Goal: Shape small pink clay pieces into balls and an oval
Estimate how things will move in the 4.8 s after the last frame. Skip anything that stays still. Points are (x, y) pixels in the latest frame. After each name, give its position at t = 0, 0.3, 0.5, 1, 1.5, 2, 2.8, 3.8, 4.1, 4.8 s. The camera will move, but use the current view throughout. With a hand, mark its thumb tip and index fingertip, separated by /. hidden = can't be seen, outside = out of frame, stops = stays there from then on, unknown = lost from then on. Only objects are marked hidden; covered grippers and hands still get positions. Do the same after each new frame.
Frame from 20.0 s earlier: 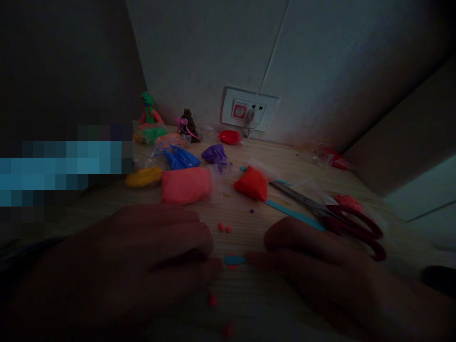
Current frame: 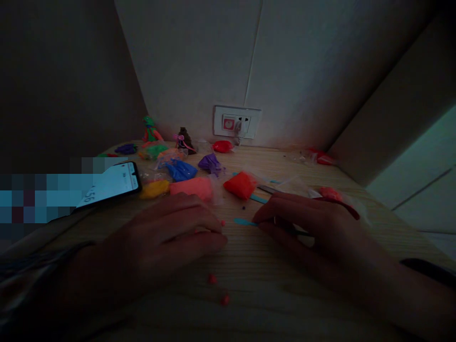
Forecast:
light blue plastic sculpting tool: (247, 222) (248, 221) (248, 221) (248, 221) (247, 222) (248, 222) (239, 231) (233, 240) stops
small pink clay piece: hidden hidden hidden (221, 256) hidden hidden (222, 242) hidden hidden hidden
left hand: (200, 247)/(221, 245) (214, 236)/(214, 244) (216, 243)/(215, 247) (216, 241)/(213, 251) (210, 240)/(225, 248) (219, 241)/(226, 247) (198, 262)/(204, 264) (206, 260)/(218, 258) (205, 251)/(218, 258) (202, 252)/(218, 253)
right hand: (266, 220)/(262, 245) (268, 219)/(262, 243) (267, 217)/(263, 242) (267, 220)/(264, 243) (268, 218)/(264, 243) (271, 219)/(263, 245) (260, 227)/(248, 246) (260, 237)/(239, 255) (262, 236)/(241, 255) (261, 241)/(242, 261)

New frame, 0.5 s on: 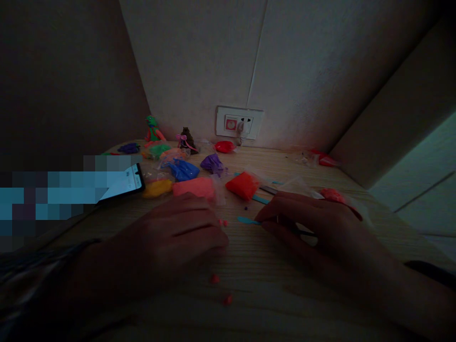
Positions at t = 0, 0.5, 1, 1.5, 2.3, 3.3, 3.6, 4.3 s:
light blue plastic sculpting tool: (251, 221) (251, 221) (249, 222) (251, 222) (241, 231) (236, 240) stops
small pink clay piece: hidden (224, 255) hidden hidden (225, 241) hidden hidden hidden
left hand: (219, 242)/(217, 247) (220, 240)/(216, 250) (214, 239)/(228, 247) (222, 240)/(229, 247) (201, 261)/(207, 263) (209, 259)/(220, 257) (208, 251)/(220, 258) (205, 251)/(221, 253)
right hand: (269, 217)/(265, 242) (270, 220)/(266, 243) (271, 219)/(267, 244) (274, 220)/(265, 245) (263, 227)/(250, 246) (262, 237)/(242, 254) (264, 236)/(244, 255) (263, 241)/(244, 261)

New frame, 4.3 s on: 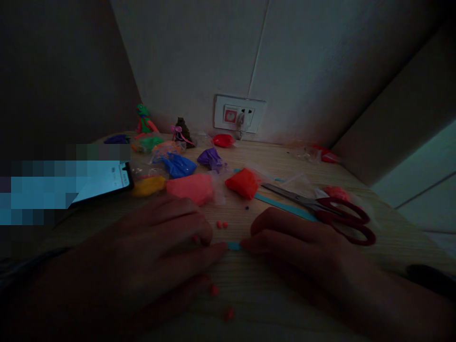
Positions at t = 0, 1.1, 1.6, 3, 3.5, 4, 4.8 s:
light blue plastic sculpting tool: (235, 247) (235, 247) (236, 247) (236, 246) (237, 241) (238, 242) (244, 227)
left hand: (203, 259)/(220, 258) (211, 267)/(220, 258) (211, 263)/(220, 258) (205, 268)/(213, 267) (205, 263)/(220, 259) unknown
right hand: (266, 244)/(245, 266) (262, 236)/(249, 263) (258, 235)/(249, 264) (267, 233)/(253, 268) (267, 238)/(250, 268) (266, 232)/(249, 257) (273, 225)/(253, 245)

